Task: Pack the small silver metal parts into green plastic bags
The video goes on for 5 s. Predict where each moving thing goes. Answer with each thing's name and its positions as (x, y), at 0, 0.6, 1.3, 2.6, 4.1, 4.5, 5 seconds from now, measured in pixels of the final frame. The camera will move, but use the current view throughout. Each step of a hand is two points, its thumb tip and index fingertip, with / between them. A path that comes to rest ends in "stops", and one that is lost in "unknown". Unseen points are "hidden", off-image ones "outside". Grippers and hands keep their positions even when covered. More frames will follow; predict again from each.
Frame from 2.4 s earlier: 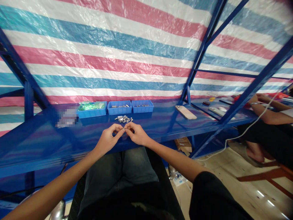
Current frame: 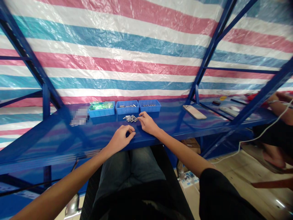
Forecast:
small silver metal part: (137, 119) (129, 124) (130, 124) (130, 125) hidden hidden hidden
small silver metal part: hidden (141, 117) (141, 117) (141, 117) (146, 117) (141, 118) (130, 127)
left hand: (134, 132)/(134, 132) (129, 126)/(129, 123) (129, 126)/(128, 125) (130, 126)/(129, 125) (129, 125)/(132, 128) (132, 128)/(133, 129) (130, 129)/(131, 127)
right hand: (140, 120)/(136, 119) (129, 124)/(130, 125) (131, 124)/(131, 129) (131, 125)/(130, 128) (146, 117)/(145, 116) (142, 119)/(142, 120) (131, 126)/(132, 130)

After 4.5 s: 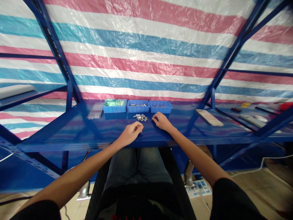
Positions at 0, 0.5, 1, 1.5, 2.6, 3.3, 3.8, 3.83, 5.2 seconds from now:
small silver metal part: (152, 119) (141, 126) (142, 125) (142, 124) (143, 124) (155, 100) hidden hidden hidden
left hand: (143, 127)/(144, 128) (141, 128)/(141, 126) (142, 125)/(141, 127) (141, 126)/(141, 125) (143, 127)/(142, 124) (139, 121)/(142, 126) (142, 127)/(144, 130) stops
right hand: (153, 119)/(152, 121) (142, 125)/(142, 129) (143, 127)/(141, 127) (143, 126)/(142, 126) (144, 125)/(143, 126) (155, 103)/(154, 102) (147, 121)/(145, 120) (147, 121)/(145, 120) (144, 124)/(145, 129)

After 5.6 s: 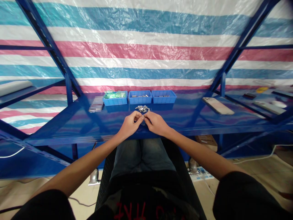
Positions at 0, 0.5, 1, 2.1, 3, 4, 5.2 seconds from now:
small silver metal part: hidden hidden hidden hidden hidden (147, 108) (144, 116)
left hand: (143, 117)/(143, 117) (142, 116)/(142, 118) (144, 118)/(144, 117) (144, 119)/(144, 116) (144, 118)/(143, 117) (145, 121)/(146, 123) (144, 117)/(144, 120)
right hand: (145, 119)/(144, 120) (145, 119)/(143, 117) (146, 117)/(146, 120) (146, 117)/(145, 118) (146, 118)/(144, 118) (150, 110)/(147, 109) (146, 119)/(144, 119)

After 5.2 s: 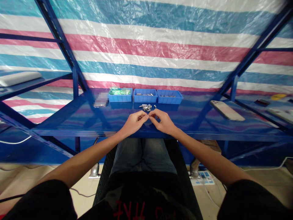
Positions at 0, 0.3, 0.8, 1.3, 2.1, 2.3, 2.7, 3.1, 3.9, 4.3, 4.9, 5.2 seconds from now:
small silver metal part: (149, 116) (149, 116) (149, 115) (148, 116) (150, 112) (164, 85) hidden hidden hidden hidden hidden hidden
small silver metal part: (155, 106) (155, 106) (155, 106) (155, 106) (155, 106) (155, 106) (158, 106) (149, 112) (149, 129) (149, 125) (149, 119) (148, 116)
left hand: (149, 116)/(149, 119) (149, 118)/(148, 116) (148, 116)/(148, 116) (148, 116)/(148, 118) (149, 115)/(149, 117) (149, 117)/(150, 117) (149, 119)/(151, 119) (149, 119)/(149, 117) (146, 120)/(147, 121) (151, 131)/(154, 129) (148, 121)/(145, 109) (148, 120)/(148, 116)
right hand: (151, 118)/(149, 118) (150, 116)/(150, 118) (151, 117)/(149, 118) (150, 119)/(149, 118) (152, 113)/(151, 112) (164, 89)/(164, 87) (161, 107)/(158, 106) (151, 112)/(152, 112) (150, 120)/(147, 120) (152, 121)/(148, 120) (147, 124)/(145, 123) (149, 116)/(149, 120)

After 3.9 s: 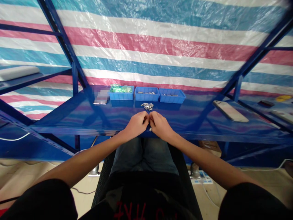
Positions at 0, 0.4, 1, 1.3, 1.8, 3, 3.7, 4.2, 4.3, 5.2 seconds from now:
small silver metal part: (151, 129) (151, 125) (151, 119) (151, 115) (150, 117) (150, 117) (151, 116) (170, 83) hidden hidden
left hand: (148, 119)/(148, 120) (154, 130)/(156, 128) (150, 121)/(147, 108) (150, 119)/(151, 116) (150, 117)/(149, 118) (151, 116)/(148, 121) (151, 116)/(149, 117) (152, 120)/(151, 120) (152, 120)/(152, 121) (148, 119)/(150, 115)
right hand: (152, 119)/(149, 120) (154, 120)/(150, 119) (149, 124)/(147, 122) (151, 115)/(151, 119) (151, 119)/(151, 118) (152, 120)/(150, 117) (152, 118)/(150, 116) (170, 86)/(170, 85) (166, 93)/(166, 91) (153, 117)/(152, 111)

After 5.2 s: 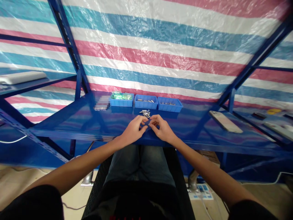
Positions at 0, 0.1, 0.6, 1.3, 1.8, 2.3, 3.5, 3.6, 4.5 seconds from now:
right hand: (151, 124)/(150, 119) (150, 127)/(150, 120) (150, 126)/(149, 126) (150, 127)/(149, 125) (149, 126)/(148, 124) (150, 125)/(149, 128) (151, 125)/(149, 126) (151, 124)/(149, 126) (151, 124)/(151, 130)

